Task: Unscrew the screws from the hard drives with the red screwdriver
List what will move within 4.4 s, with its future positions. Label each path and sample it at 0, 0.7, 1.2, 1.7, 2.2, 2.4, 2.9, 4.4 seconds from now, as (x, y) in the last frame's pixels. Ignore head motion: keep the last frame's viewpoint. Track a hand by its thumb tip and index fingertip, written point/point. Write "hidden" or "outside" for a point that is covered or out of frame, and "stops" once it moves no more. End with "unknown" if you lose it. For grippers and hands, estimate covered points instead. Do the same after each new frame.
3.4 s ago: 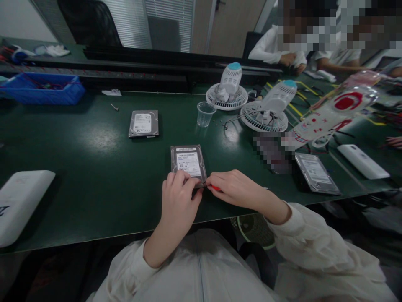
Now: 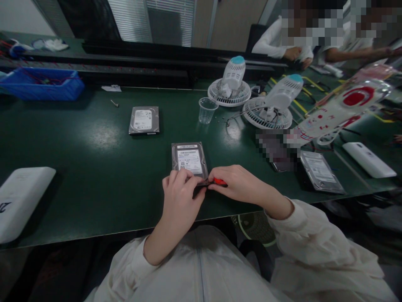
red and black screwdriver: (220, 182) (319, 149) (285, 152) (265, 151) (250, 152) (244, 152) (239, 150) (245, 149)
left hand: (198, 185)/(202, 184) (204, 183)/(208, 183) (204, 183)/(208, 182) (204, 183)/(208, 182) (204, 183)/(207, 182) (204, 183)/(207, 182) (202, 184)/(204, 183) (187, 185)/(189, 187)
right hand: (209, 186)/(211, 185) (315, 151)/(336, 124) (303, 154)/(316, 117) (274, 153)/(282, 123) unknown

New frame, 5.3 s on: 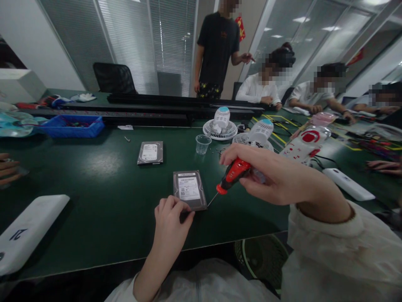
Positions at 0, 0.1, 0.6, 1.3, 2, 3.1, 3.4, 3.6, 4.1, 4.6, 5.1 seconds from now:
right hand: (237, 179)/(226, 171) (232, 177)/(226, 166) (233, 176)/(225, 166) (219, 187)/(220, 173) (224, 182)/(224, 166) (233, 176)/(221, 164) (224, 177)/(238, 177) (226, 175)/(219, 163) (223, 178)/(224, 168) (224, 176)/(230, 170) (217, 180)/(223, 168)

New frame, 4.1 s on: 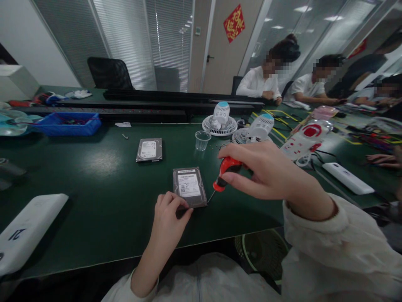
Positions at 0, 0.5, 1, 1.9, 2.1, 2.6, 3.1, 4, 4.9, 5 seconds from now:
right hand: (220, 175)/(222, 164) (222, 173)/(228, 167) (215, 176)/(221, 165) (224, 175)/(214, 158) (224, 180)/(218, 165) (220, 178)/(223, 161) (222, 176)/(228, 168) (234, 176)/(217, 163) (216, 178)/(227, 165) (214, 177)/(228, 168)

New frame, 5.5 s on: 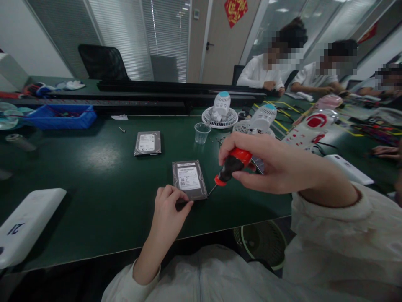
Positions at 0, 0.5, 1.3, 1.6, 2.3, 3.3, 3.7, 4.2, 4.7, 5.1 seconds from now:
right hand: (233, 173)/(223, 163) (235, 172)/(225, 159) (237, 171)/(226, 161) (226, 172)/(223, 154) (227, 173)/(235, 160) (231, 174)/(221, 160) (240, 179)/(226, 166) (230, 179)/(226, 161) (225, 178)/(228, 161) (232, 176)/(231, 164)

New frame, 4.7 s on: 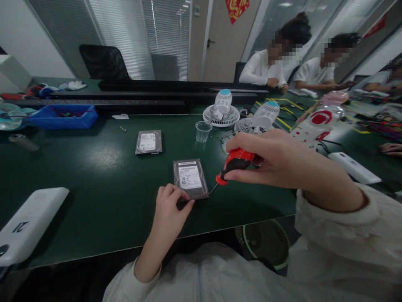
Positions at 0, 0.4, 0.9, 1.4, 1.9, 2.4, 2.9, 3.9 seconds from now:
right hand: (223, 176)/(227, 159) (232, 174)/(230, 161) (221, 174)/(223, 154) (236, 169)/(223, 153) (236, 170)/(225, 152) (230, 174)/(224, 151) (224, 174)/(230, 158) (222, 171)/(225, 154)

